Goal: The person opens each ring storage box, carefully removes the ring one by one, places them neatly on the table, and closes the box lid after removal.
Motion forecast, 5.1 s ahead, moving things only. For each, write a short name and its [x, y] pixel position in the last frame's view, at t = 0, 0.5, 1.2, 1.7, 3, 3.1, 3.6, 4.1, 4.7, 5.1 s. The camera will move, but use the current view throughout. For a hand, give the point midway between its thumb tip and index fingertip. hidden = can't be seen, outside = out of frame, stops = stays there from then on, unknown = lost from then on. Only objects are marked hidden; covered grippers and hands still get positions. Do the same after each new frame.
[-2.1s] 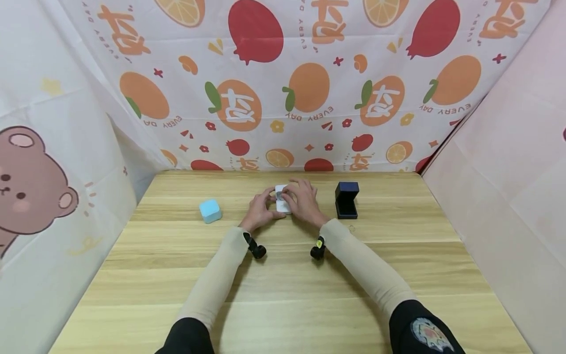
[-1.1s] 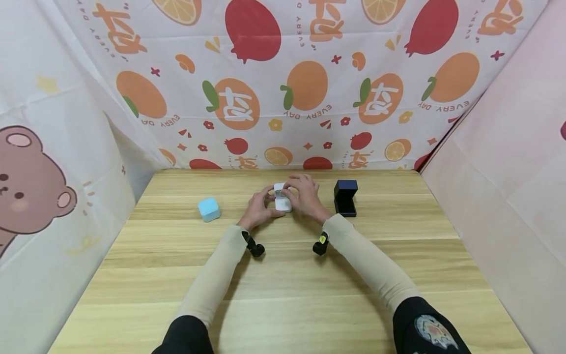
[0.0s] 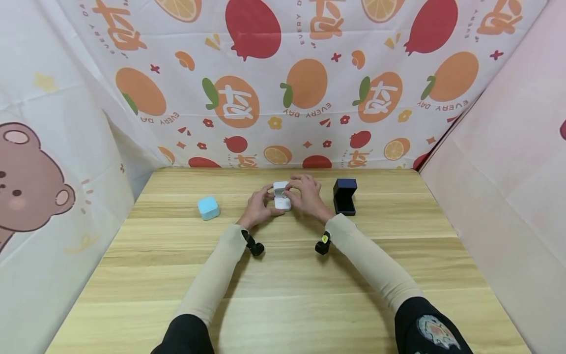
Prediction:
small metal ring: [285, 195] [285, 198] [284, 204] [286, 207] [285, 217] stops
right hand: [270, 193] [269, 195] [270, 201] [271, 205] [270, 214] [270, 215] [269, 217] [268, 219] [269, 210] [272, 204]

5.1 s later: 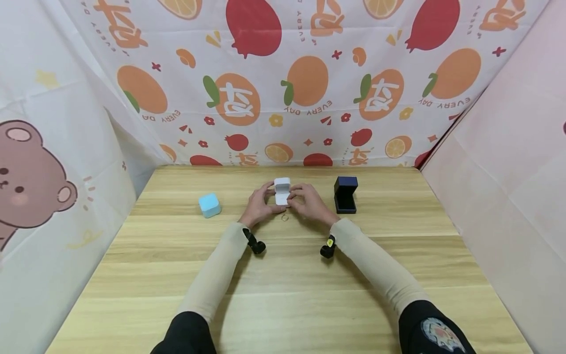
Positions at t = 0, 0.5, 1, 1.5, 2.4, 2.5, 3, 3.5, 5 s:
left hand: [265, 194] [265, 193] [264, 191] [264, 193] [241, 184] [236, 183] [211, 178] [194, 184] [193, 206]
right hand: [273, 201] [273, 199] [273, 199] [273, 197] [271, 184] [269, 183] [261, 179] [247, 178] [224, 190]

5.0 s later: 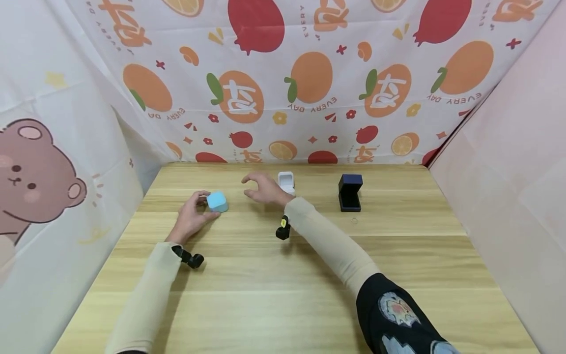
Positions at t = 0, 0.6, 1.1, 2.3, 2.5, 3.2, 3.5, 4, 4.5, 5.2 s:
light blue ring box: [217, 202] [225, 201] [231, 199] stops
left hand: [198, 204] [207, 202] [214, 201] stops
right hand: [228, 188] [222, 193] [218, 197] stops

